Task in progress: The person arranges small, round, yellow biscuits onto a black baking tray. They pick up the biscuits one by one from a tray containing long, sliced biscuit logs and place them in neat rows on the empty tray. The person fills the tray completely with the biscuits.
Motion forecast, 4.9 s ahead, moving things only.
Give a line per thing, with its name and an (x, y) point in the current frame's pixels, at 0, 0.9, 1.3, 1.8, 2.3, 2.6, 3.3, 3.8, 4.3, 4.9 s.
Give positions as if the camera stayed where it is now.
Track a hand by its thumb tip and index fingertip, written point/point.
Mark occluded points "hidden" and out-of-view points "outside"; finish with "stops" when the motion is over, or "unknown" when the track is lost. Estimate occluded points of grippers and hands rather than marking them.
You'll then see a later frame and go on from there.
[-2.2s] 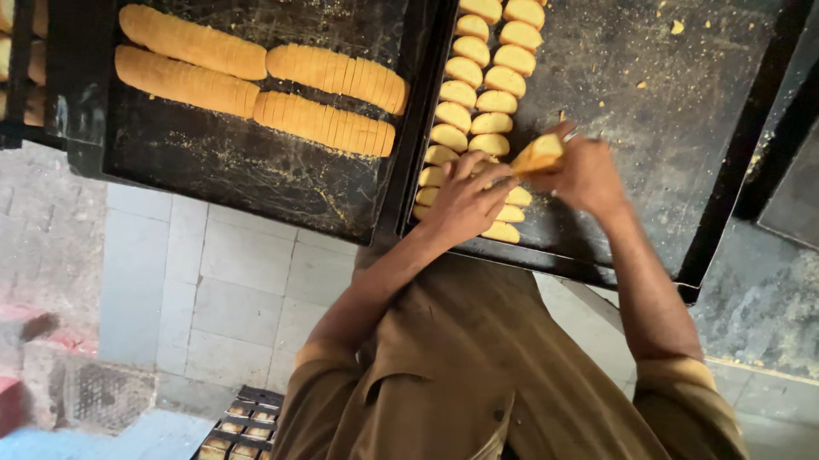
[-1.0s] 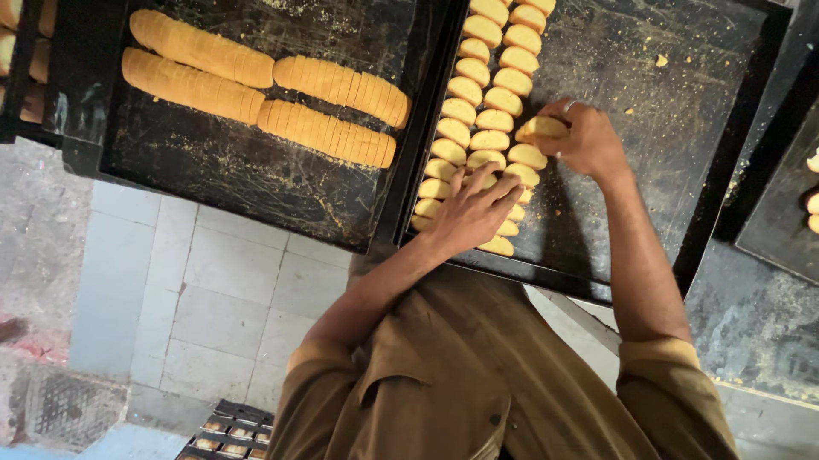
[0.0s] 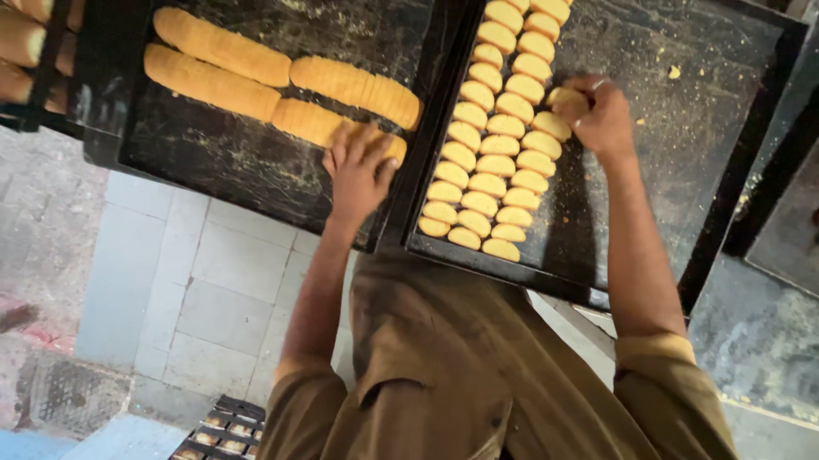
stack of yellow biscuit slices: (567, 101) (549, 108) stops
stack of yellow biscuit slices: (381, 147) (372, 170) (367, 182) (438, 195) (594, 56) (588, 48) (579, 35) outside (583, 18) (583, 18)
stack of yellow biscuit slices: (337, 132) (337, 132) (337, 132) (337, 132) (337, 132) (337, 132) (337, 132) (337, 132) (336, 147) (356, 160)
left hand: (394, 157)/(389, 139) (384, 189)/(360, 153) (377, 199)/(344, 160) (458, 213)/(417, 147) (471, 138)/(468, 120) (468, 137)/(465, 121) (466, 138)/(462, 121) (467, 139)/(463, 123) (355, 166)/(329, 142) (373, 176)/(348, 148)
right hand: (559, 107)/(568, 88) (534, 130)/(546, 97) (451, 197)/(452, 162) (437, 215)/(445, 175) (571, 80)/(602, 38) (571, 74)/(588, 37) (579, 43)/(584, 20) (608, 13)/(603, 2) (549, 97)/(562, 61) (437, 217)/(442, 183)

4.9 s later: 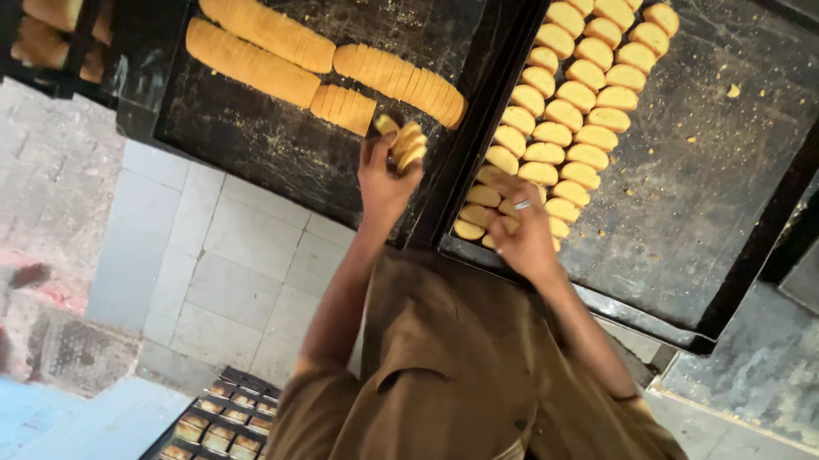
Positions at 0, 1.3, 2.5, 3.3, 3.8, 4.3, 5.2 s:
stack of yellow biscuit slices: (406, 144) (716, 7) (586, 250) (585, 225) (585, 225) (585, 225) hidden
stack of yellow biscuit slices: (340, 106) (340, 106) (340, 106) (340, 106) (336, 95) (341, 88) (544, 194)
left hand: (421, 162)/(400, 132) (517, 157)/(505, 117) (627, 122)/(657, 110) (436, 163)/(448, 148) (374, 128)/(342, 103) (387, 99)/(344, 66) (544, 219)/(531, 188)
right hand: (487, 207)/(498, 173) (690, 27)/(711, 2) (580, 262)/(574, 239) (588, 224)/(600, 201) (508, 205)/(519, 175) (485, 212)/(496, 184) (532, 217)/(543, 178)

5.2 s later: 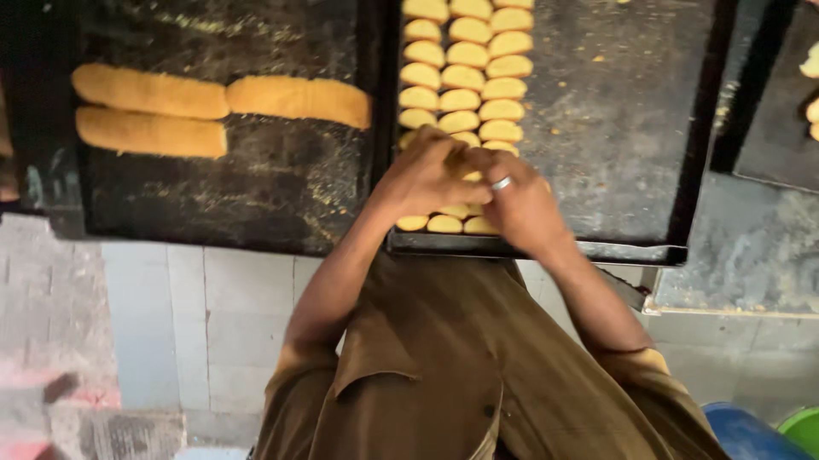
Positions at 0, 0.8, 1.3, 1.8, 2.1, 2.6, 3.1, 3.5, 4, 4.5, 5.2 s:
stack of yellow biscuit slices: (471, 171) (594, 160) (594, 147) (596, 114) (579, 120) (591, 94) (582, 76) (589, 57) (597, 29) (588, 28) (592, 19)
stack of yellow biscuit slices: (202, 138) (202, 138) (202, 138) (202, 138) (202, 138) (202, 138) (202, 138) (202, 138) (202, 138) (202, 138) (236, 129)
left hand: (484, 194)/(469, 164) (546, 202)/(553, 182) (555, 186)/(547, 169) (552, 185)/(554, 172) (552, 185)/(555, 170) (549, 178)/(549, 160) (548, 176)/(546, 160) (547, 176)/(545, 161) (546, 176)/(543, 162) (533, 176)/(527, 159) (270, 136)/(206, 127)
right hand: (478, 192)/(472, 154) (570, 179)/(611, 132) (577, 169)/(606, 118) (579, 134)/(599, 93) (569, 140)/(580, 96) (581, 111)/(589, 79) (569, 95)/(581, 65) (584, 73)/(588, 40) (598, 55)/(593, 19) (596, 39)/outside (435, 183)/(438, 158)

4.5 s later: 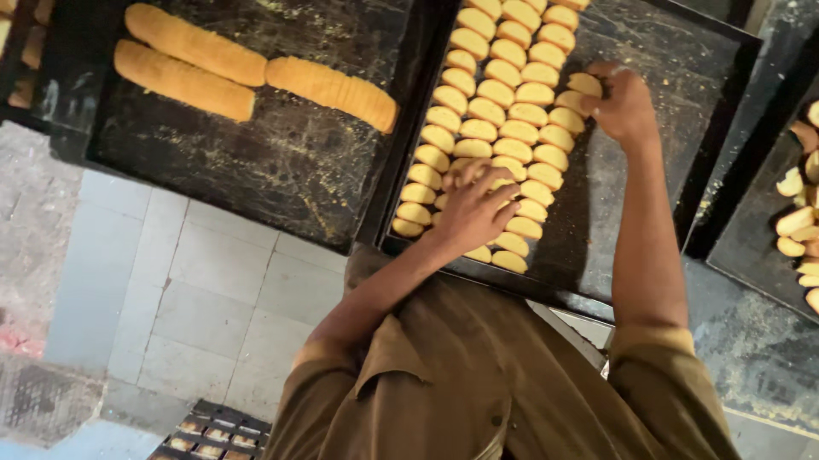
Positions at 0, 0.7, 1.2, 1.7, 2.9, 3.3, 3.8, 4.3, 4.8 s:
stack of yellow biscuit slices: (232, 101) (245, 99) (405, 185) (612, 47) (617, 17) (643, 15) (620, 181) (578, 261) (551, 262)
left hand: (515, 203)/(512, 186) (275, 115)/(215, 90) (415, 217)/(403, 144) (458, 154)/(447, 120) (564, 167)/(577, 134) (587, 151)/(583, 115) (588, 130)/(584, 101) (593, 116)/(604, 107) (440, 180)/(446, 167)
right hand: (590, 97)/(600, 64) (425, 188)/(433, 165) (412, 210)/(413, 180) (585, 78)/(621, 38) (611, 32)/(620, 10) (641, 31)/outside (609, 197)/(615, 175) (565, 270)/(559, 253) (545, 251)/(551, 228)

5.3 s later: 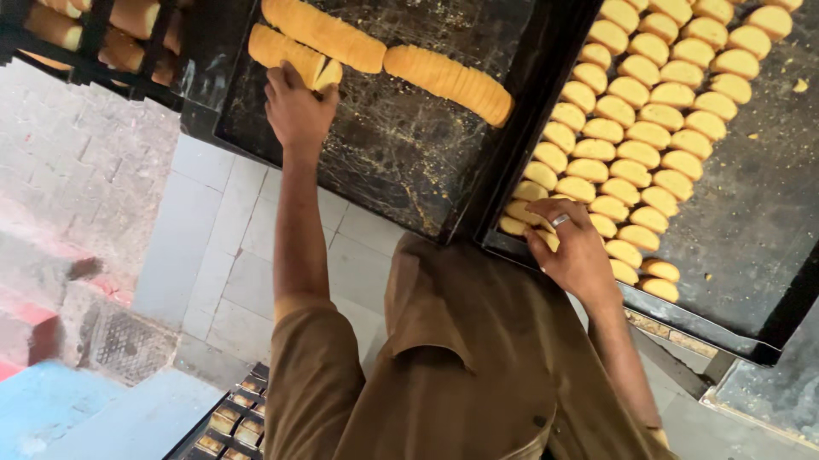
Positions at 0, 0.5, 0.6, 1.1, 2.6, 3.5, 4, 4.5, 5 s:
stack of yellow biscuit slices: (307, 66) (342, 83) (387, 96) (685, 252) (755, 210) (769, 175) (760, 177) stops
stack of yellow biscuit slices: (267, 46) (267, 46) (267, 46) (267, 46) (267, 46) (267, 46) (267, 46) (293, 51) (280, 47)
left hand: (330, 87)/(280, 63) (362, 97)/(323, 77) (408, 117)/(375, 88) (673, 258)/(654, 213) (686, 273)/(701, 267) (703, 243)/(719, 216) (470, 116)/(457, 91) (311, 65)/(268, 37) (304, 76)/(301, 43)
right hand: (529, 232)/(533, 208) (496, 233)/(496, 208) (499, 231)/(509, 204) (649, 258)/(685, 228) (738, 223)/(742, 190) (754, 189)/(762, 162) (709, 239)/(729, 216) (560, 233)/(567, 207) (537, 236)/(545, 210)

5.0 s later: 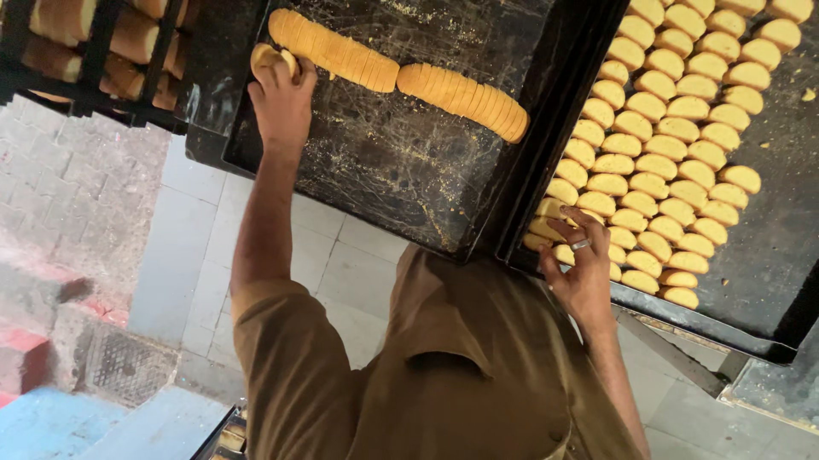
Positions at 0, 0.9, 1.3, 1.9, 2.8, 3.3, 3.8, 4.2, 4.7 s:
stack of yellow biscuit slices: (274, 63) (284, 71) (284, 70) (286, 80) (298, 73) (463, 166) (670, 226) outside outside
left hand: (298, 90)/(294, 56) (302, 76)/(273, 45) (306, 84)/(277, 49) (305, 89)/(274, 60) (318, 83)/(268, 54) (460, 180)/(446, 133) (635, 242)/(628, 166) (664, 200)/(671, 167) (673, 194)/(678, 175)
right hand: (544, 248)/(551, 222) (537, 255)/(544, 224) (533, 255)/(539, 226) (529, 253)/(535, 222) (526, 250)/(530, 218) (530, 248)/(541, 212) (608, 237)/(639, 202) outside (804, 152)/outside

